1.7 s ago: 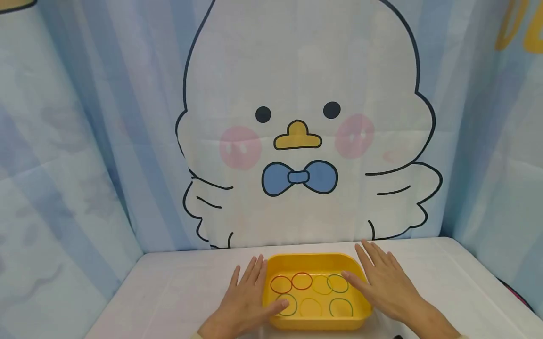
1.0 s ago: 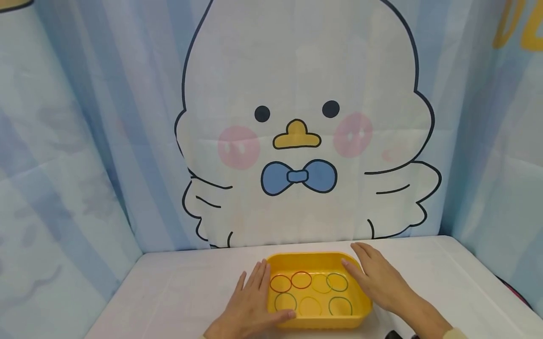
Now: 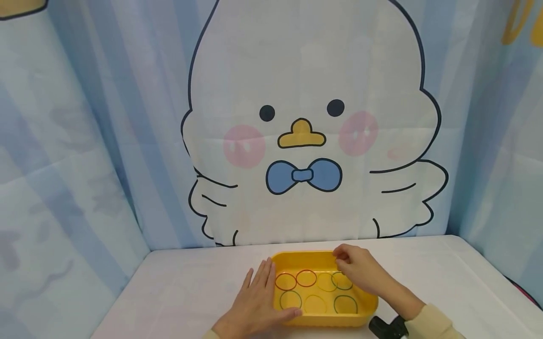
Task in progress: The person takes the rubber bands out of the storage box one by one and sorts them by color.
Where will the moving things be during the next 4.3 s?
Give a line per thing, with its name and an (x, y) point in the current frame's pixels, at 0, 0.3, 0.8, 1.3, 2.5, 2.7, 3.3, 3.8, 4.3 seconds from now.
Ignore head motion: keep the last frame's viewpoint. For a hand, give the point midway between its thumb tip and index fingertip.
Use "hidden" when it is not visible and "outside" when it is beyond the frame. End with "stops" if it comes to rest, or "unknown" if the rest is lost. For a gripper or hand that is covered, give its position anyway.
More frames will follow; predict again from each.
right hand: (335, 258) (333, 260) (334, 264) (336, 270) (337, 278) (336, 278) (334, 275) (332, 268) (333, 260)

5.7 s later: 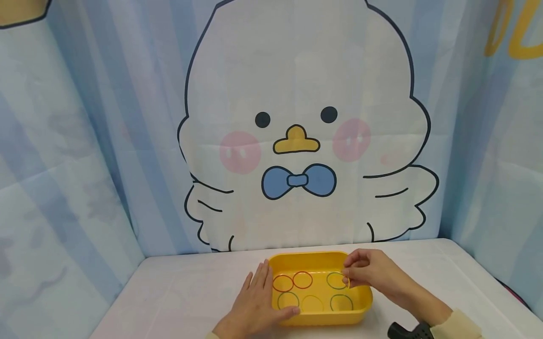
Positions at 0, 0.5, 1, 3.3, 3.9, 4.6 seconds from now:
yellow rubber band: (349, 286) (338, 313) (328, 334) hidden hidden hidden
right hand: (343, 267) (340, 292) (331, 323) outside (327, 333) (325, 314)

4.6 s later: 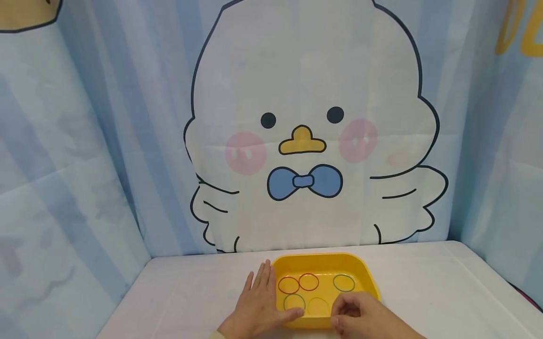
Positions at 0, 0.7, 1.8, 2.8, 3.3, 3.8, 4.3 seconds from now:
right hand: (333, 316) (329, 290) (323, 270) (321, 276) (318, 278) stops

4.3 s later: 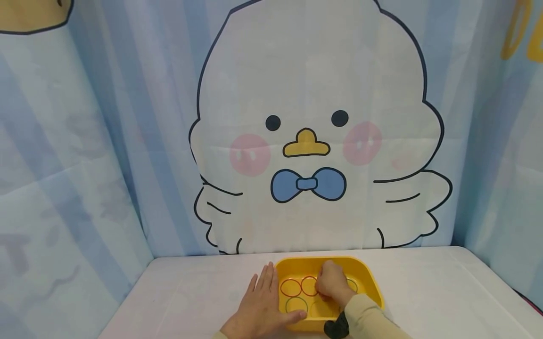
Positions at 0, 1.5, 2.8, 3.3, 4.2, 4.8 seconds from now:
red rubber band: (311, 286) (312, 292) (314, 291) (318, 289) (339, 293) (353, 305)
right hand: (321, 284) (319, 283) (320, 277) (323, 273) (342, 276) (359, 289)

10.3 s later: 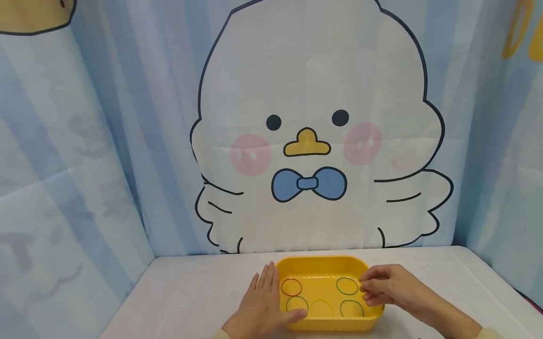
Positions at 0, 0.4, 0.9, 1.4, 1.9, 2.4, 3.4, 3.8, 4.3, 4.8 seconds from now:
right hand: (361, 280) (349, 275) (335, 272) (321, 270) (313, 273) (310, 276) (301, 280) stops

